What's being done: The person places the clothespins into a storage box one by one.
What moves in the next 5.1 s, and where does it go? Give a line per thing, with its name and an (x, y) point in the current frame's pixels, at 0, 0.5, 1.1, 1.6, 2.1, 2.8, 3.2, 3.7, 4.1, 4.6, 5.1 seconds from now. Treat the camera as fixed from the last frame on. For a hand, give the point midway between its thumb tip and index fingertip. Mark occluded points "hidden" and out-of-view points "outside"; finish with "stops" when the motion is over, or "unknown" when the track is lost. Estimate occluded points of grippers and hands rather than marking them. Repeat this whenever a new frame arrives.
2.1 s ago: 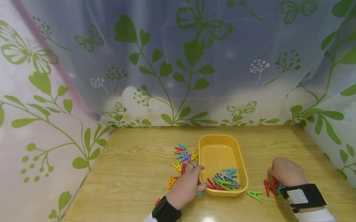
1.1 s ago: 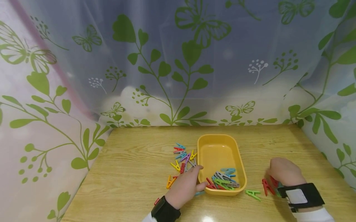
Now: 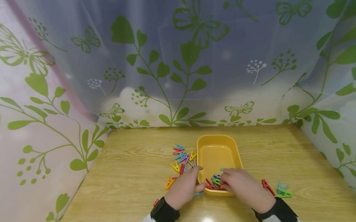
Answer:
red clothespin: (267, 187) (267, 187) (267, 187) (267, 187) (266, 187) (263, 181) (254, 163) (222, 171) (219, 179) (218, 183) (217, 185)
right hand: (219, 183) (222, 177) (248, 164) (262, 178) (265, 186) (264, 178) (254, 164) (225, 170) (221, 176) stops

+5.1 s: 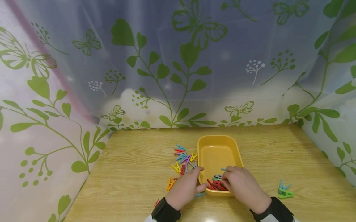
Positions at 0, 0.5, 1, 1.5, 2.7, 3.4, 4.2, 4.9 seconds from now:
green clothespin: (254, 195) (254, 195) (254, 195) (254, 195) (254, 194) (246, 161) (225, 178) (224, 179)
right hand: (222, 179) (221, 177) (229, 168) (250, 174) (255, 186) (250, 162) (230, 176) (229, 176)

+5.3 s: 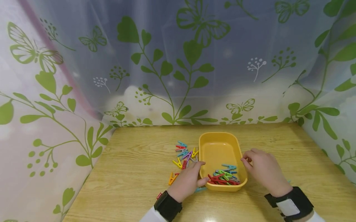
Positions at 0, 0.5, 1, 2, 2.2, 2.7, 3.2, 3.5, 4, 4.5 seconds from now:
light blue clothespin: (283, 183) (283, 183) (283, 183) (284, 185) (285, 185) (258, 177) (231, 169) hidden hidden hidden
right hand: (240, 158) (268, 160) (276, 170) (275, 171) (272, 170) (248, 151) (227, 164) (225, 170) stops

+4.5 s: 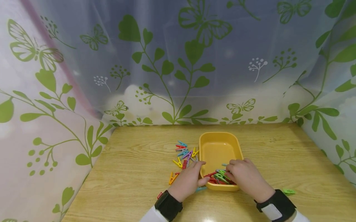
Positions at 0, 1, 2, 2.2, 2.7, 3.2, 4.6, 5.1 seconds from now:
green clothespin: (289, 192) (289, 192) (286, 193) (284, 192) (283, 191) (270, 169) (220, 174) (225, 172)
right hand: (224, 172) (260, 166) (279, 186) (278, 187) (279, 185) (266, 167) (218, 167) (223, 162)

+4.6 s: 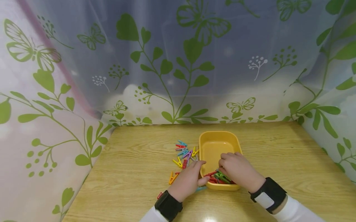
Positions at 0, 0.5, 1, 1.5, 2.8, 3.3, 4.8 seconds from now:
light blue clothespin: hidden hidden hidden hidden (250, 170) (253, 154) (212, 170)
right hand: (218, 167) (223, 162) (243, 157) (242, 166) (248, 167) (255, 155) (215, 168)

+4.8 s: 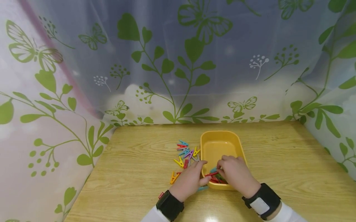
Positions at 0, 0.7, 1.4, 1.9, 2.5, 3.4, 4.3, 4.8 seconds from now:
left hand: (208, 166) (208, 166) (208, 166) (208, 166) (208, 166) (207, 165) (175, 169) (173, 169)
right hand: (216, 168) (218, 160) (235, 144) (236, 144) stops

